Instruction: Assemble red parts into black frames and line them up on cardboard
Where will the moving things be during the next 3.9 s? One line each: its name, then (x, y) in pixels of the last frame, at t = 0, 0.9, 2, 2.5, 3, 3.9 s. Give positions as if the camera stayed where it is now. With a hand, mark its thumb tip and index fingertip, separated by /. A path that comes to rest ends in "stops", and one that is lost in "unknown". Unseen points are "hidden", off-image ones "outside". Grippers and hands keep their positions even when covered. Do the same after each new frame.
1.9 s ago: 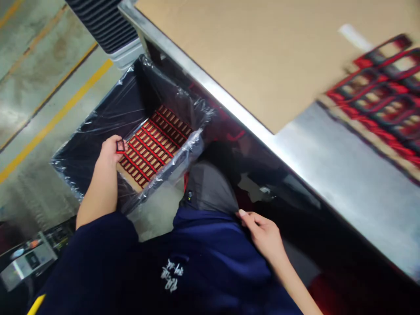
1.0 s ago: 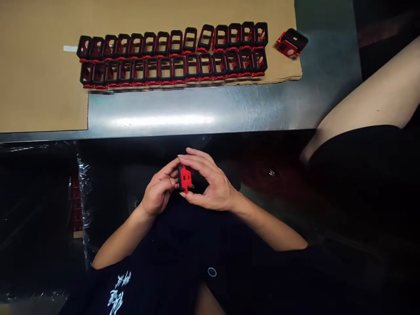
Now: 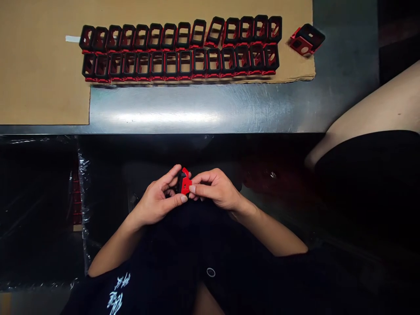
red and black plastic frame: (184, 183) (179, 176) (180, 183) (181, 186) (183, 193) (172, 188)
left hand: (186, 198)/(181, 164) (180, 197)/(173, 160) (187, 200)/(175, 168) (183, 194)/(175, 173) (193, 211)/(160, 177) (181, 206)/(166, 171)
right hand: (186, 188)/(188, 192) (181, 195)/(179, 193) (187, 181)/(181, 180) (180, 193)/(178, 178) (187, 188)/(181, 179) (187, 187)/(178, 181)

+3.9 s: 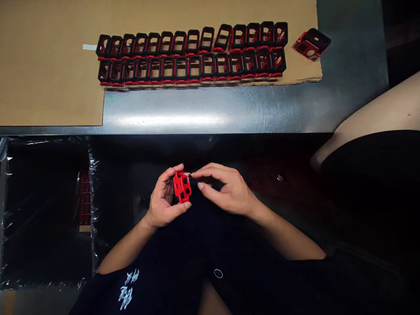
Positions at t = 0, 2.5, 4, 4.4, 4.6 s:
red and black plastic frame: (308, 47) (308, 47) (308, 47) (328, 39) (221, 133)
red and black plastic frame: (316, 41) (316, 41) (316, 41) (346, 31) (208, 141)
right hand: (197, 185)/(188, 179) (151, 173)/(162, 170) (283, 73)/(295, 49) (299, 71)/(303, 67) (214, 160)/(210, 153)

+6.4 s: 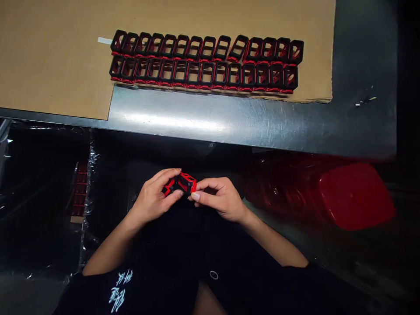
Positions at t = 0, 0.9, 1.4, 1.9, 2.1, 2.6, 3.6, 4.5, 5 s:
red and black plastic frame: (186, 184) (183, 184) (186, 187) (187, 186) (185, 186) (188, 180) (180, 188) (175, 186) (168, 185)
red and black plastic frame: (170, 187) (168, 193) (170, 196) (169, 194) (167, 193) (171, 194) (166, 193) (162, 192) hidden
left hand: (180, 191)/(182, 173) (187, 200)/(173, 167) (184, 195)/(169, 183) (196, 204)/(173, 165) (195, 202)/(171, 165) (189, 195)/(183, 180) (191, 208)/(173, 172) (187, 208)/(171, 174) (161, 202)/(177, 174)
right hand: (190, 196)/(190, 196) (193, 193)/(188, 187) (185, 196)/(183, 180) (192, 179)/(182, 181) (191, 180)/(181, 181) (193, 179)/(186, 172) (188, 188)/(187, 185) (182, 189)/(182, 189) (177, 188)/(181, 192)

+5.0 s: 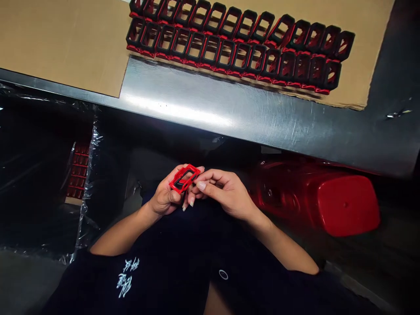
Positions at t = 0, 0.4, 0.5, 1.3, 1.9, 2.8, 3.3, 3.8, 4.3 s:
red and black plastic frame: (185, 179) (183, 181) (182, 181) (162, 179) (176, 184) (41, 169) hidden hidden hidden
red and black plastic frame: hidden hidden hidden (152, 185) (162, 187) (32, 182) (65, 179) (106, 175) (158, 169)
left hand: (176, 195)/(192, 167) (181, 206)/(186, 167) (180, 206)/(184, 166) (161, 202)/(165, 166) (183, 207)/(171, 167) (65, 175)/(37, 168) (101, 201)/(98, 201) (96, 190)/(94, 191) (144, 156)/(159, 151)
right hand: (195, 183)/(197, 188) (192, 182)/(195, 186) (189, 182)/(193, 185) (166, 179)/(174, 184) (180, 182)/(180, 183) (163, 171)/(168, 172) (159, 165)/(168, 166) (159, 165)/(168, 165) (158, 187)/(160, 148)

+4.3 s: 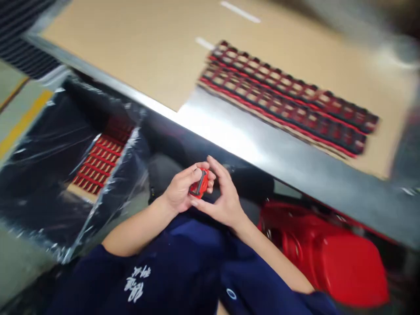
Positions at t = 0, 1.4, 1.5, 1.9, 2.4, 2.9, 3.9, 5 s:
red and black plastic frame: (199, 183) (230, 206) (230, 205) (231, 202) (227, 201) (225, 201) (229, 202) (219, 200)
left hand: (197, 168)/(202, 165) (220, 214)/(232, 195) (219, 212)/(235, 196) (214, 205)/(236, 188) (228, 221)/(229, 183) (226, 220)/(227, 184) (218, 208)/(229, 197) (224, 220)/(224, 192)
right hand: (191, 200)/(206, 163) (248, 209)/(233, 211) (247, 212)/(233, 213) (233, 217)/(229, 218) (226, 215)/(223, 217) (232, 212)/(227, 206) (225, 210)/(230, 197) (233, 205)/(227, 194)

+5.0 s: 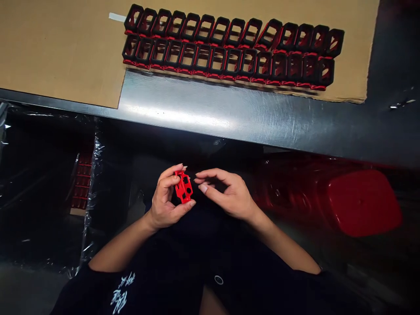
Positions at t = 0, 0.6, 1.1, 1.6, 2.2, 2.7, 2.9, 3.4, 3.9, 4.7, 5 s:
red and black plastic frame: (183, 186) (190, 194) (190, 200) (191, 200) (188, 199) (191, 201) (189, 196) (190, 196) (191, 197) stops
left hand: (195, 204)/(181, 178) (198, 201)/(181, 184) (196, 200)/(178, 194) (195, 201)/(182, 193) (196, 202)/(179, 191) (197, 203)/(182, 191) (197, 206)/(177, 185) (197, 207)/(178, 180) (198, 206)/(180, 182) (199, 204)/(186, 186) (199, 205)/(185, 186)
right hand: (199, 186)/(193, 178) (193, 190)/(192, 188) (192, 194)/(189, 194) (191, 194)/(190, 196) (193, 195)/(189, 195) (191, 196)/(191, 196) (201, 192)/(193, 188) (194, 187)/(186, 185) (195, 186)/(187, 187) (194, 189)/(187, 189) (197, 190)/(188, 192)

